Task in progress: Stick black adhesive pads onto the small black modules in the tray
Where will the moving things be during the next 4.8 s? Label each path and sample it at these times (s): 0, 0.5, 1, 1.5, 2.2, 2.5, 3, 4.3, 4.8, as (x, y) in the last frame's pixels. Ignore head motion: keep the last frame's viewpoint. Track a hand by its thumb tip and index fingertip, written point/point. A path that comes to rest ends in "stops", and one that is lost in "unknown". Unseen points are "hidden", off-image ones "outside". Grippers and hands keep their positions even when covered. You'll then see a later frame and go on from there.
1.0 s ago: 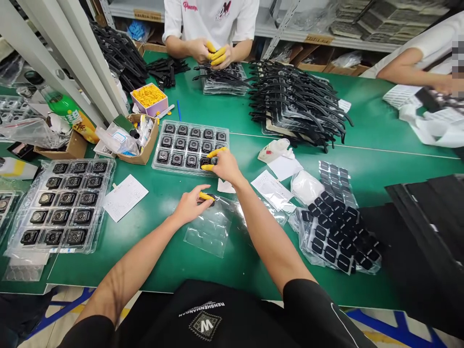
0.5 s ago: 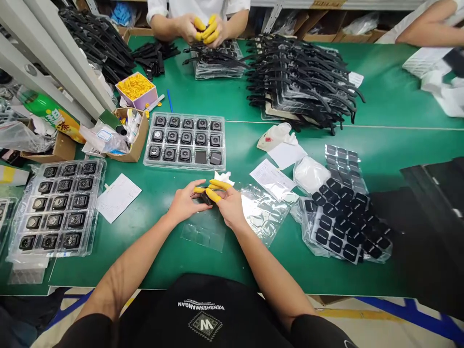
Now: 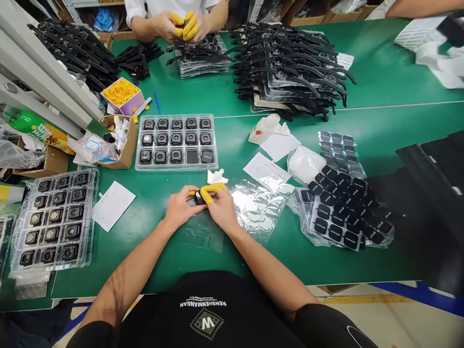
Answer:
small black module: (199, 197) (197, 193) (201, 196) (193, 197) (204, 207) (205, 208) (200, 194) stops
small white wiping cloth: (216, 177) (216, 177) (207, 183) (197, 192) (233, 165) stops
left hand: (208, 207)/(199, 190) (204, 204)/(196, 188) (205, 207)/(199, 191) (206, 209)/(198, 193) (209, 217)/(202, 203) (210, 218)/(205, 205) (207, 207)/(201, 190) stops
right hand: (202, 191)/(201, 191) (228, 177)/(228, 173) (203, 193)/(206, 194) (207, 189)/(209, 190) (214, 193)/(209, 185) (213, 192)/(210, 192) (217, 192)/(217, 190) (209, 192)/(212, 181) (207, 196)/(208, 182)

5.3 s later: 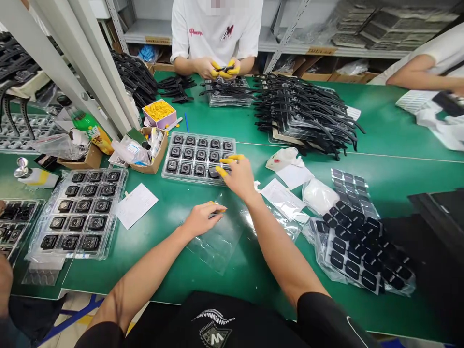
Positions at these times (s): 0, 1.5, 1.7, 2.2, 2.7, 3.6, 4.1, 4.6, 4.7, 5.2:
small black module: (200, 170) (193, 189) (190, 190) (191, 190) (207, 205) (205, 199) (207, 200) (206, 204) (210, 207) (209, 208)
small white wiping cloth: (252, 185) (252, 185) (252, 185) (252, 185) (252, 185) (252, 185) (252, 185) (211, 205) (219, 211) (218, 211)
sheet of black adhesive pads: (366, 242) hidden (291, 226) (229, 229) (224, 231) stops
clear plastic backing sheet: (214, 242) (214, 242) (214, 242) (214, 242) (214, 242) (261, 237) (277, 239) (286, 241) stops
black adhesive pad: hidden hidden hidden (212, 248) (213, 258) stops
left hand: (222, 215)/(228, 212) (206, 189)/(200, 181) (202, 192)/(193, 183) (202, 196)/(195, 185) (219, 219)/(212, 199) (216, 209)/(207, 193) (215, 210)/(208, 194) (215, 216)/(211, 200) stops

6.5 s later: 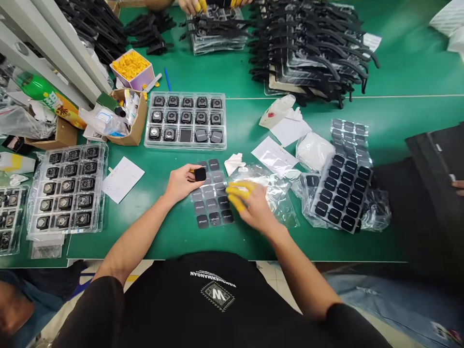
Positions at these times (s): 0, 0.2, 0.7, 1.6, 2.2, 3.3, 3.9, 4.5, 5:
small black module: (199, 174) (218, 180) (214, 179) (217, 181) (217, 180) (185, 135) stops
small black module: (170, 134) (170, 134) (170, 134) (170, 134) (170, 134) (204, 192) (210, 196) (202, 181) (200, 180)
small white wiping cloth: (234, 163) (234, 163) (234, 163) (234, 163) (234, 163) (234, 163) (234, 163) (212, 182) (228, 166)
black adhesive pad: (227, 216) (227, 213) (228, 205) (219, 179) (218, 180) (185, 134) stops
left hand: (205, 184)/(202, 170) (220, 190)/(217, 174) (220, 191)/(216, 174) (220, 191)/(219, 174) (220, 191)/(219, 175) (217, 199)/(210, 195) (213, 193)/(215, 198) (208, 190)/(203, 173) (208, 188)/(201, 172)
right hand: (231, 193)/(226, 187) (227, 221)/(222, 207) (234, 208)/(231, 209) (220, 177)/(223, 175) (216, 178)/(220, 167) (214, 197)/(209, 195) (226, 192)/(225, 191) (211, 174)/(210, 174) (223, 178)/(225, 170)

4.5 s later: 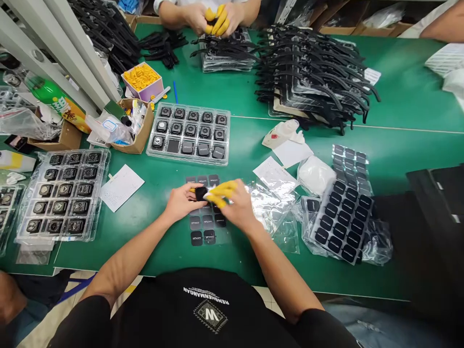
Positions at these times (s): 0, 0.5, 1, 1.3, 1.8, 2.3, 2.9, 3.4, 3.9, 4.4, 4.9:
small black module: (201, 193) (199, 193) (211, 197) (212, 197) (212, 197) (212, 197) (212, 197) (212, 197) (213, 198) stops
small white wiping cloth: (211, 196) (229, 181) (232, 177) stops
black adhesive pad: (210, 237) (210, 237) (206, 226) (205, 236) (206, 236) (205, 236) (206, 236) (206, 229) (218, 199) stops
black adhesive pad: (196, 238) (196, 238) (194, 229) (191, 236) (192, 236) (192, 238) (192, 236) (193, 230) (192, 237) stops
left hand: (206, 205)/(202, 186) (207, 203)/(201, 185) (217, 210)/(215, 191) (216, 209)/(216, 191) (217, 210)/(216, 191) (216, 208)/(216, 190) (217, 209)/(216, 191) (217, 209)/(216, 190) (216, 210)/(217, 192) stops
right hand: (211, 188)/(210, 188) (223, 193)/(225, 185) (208, 225)/(207, 217) (214, 238)/(210, 241) (236, 226)/(242, 213) (211, 235)/(206, 239) (207, 242)/(208, 227) (216, 227)/(209, 231) (222, 199)/(226, 197) (217, 196)/(219, 195) (217, 196)/(219, 194)

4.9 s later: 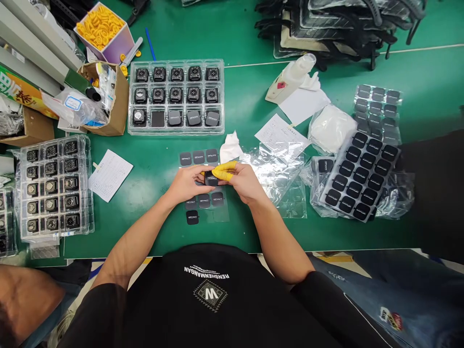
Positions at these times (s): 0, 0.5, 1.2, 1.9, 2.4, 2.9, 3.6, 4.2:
small black module: (211, 178) (211, 178) (210, 176) (208, 177) (209, 174) (209, 181) (153, 118) (153, 118)
small black module: (139, 117) (139, 117) (139, 117) (139, 117) (139, 117) (139, 117) (136, 120) (207, 196)
black adhesive pad: (212, 179) (211, 179) (210, 176) (208, 178) (209, 175) (209, 181) (153, 117) (153, 117)
left hand: (215, 190)/(215, 170) (214, 190)/(215, 170) (214, 189)/(212, 170) (214, 191)/(210, 171) (215, 191)/(210, 169) (212, 190)/(210, 173) (139, 121)/(135, 123) (217, 203)/(205, 195)
right hand: (212, 174)/(216, 170) (212, 173)/(215, 171) (218, 172)/(221, 160) (217, 184)/(212, 170) (227, 173)/(225, 163) unknown

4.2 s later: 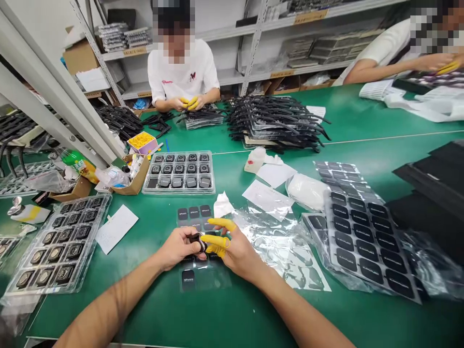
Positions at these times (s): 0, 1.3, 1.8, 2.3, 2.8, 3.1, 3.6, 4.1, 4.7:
small black module: (201, 246) (193, 224) (191, 226) (191, 226) (205, 226) (203, 225) (201, 225) (203, 226) (205, 229)
small white wiping cloth: (223, 205) (196, 225) (193, 227) (192, 231) (236, 205) stops
black adhesive pad: (188, 279) (188, 279) (188, 279) (188, 279) (187, 277) (186, 258) (206, 230) (210, 227) (207, 230)
left hand: (207, 250)/(200, 247) (199, 238)/(198, 220) (200, 237)/(197, 219) (200, 238)/(196, 220) (209, 239)/(206, 221) (206, 239)/(204, 221) (207, 239)/(203, 220) (208, 239)/(206, 221) (208, 240)/(208, 222)
right hand: (215, 244)/(201, 239) (199, 224)/(196, 223) (201, 218)/(201, 218) (205, 216)/(204, 217) (194, 280)/(184, 258) (200, 261)/(185, 255) (206, 234)/(206, 232) (206, 224)/(212, 221) (205, 222)/(210, 223)

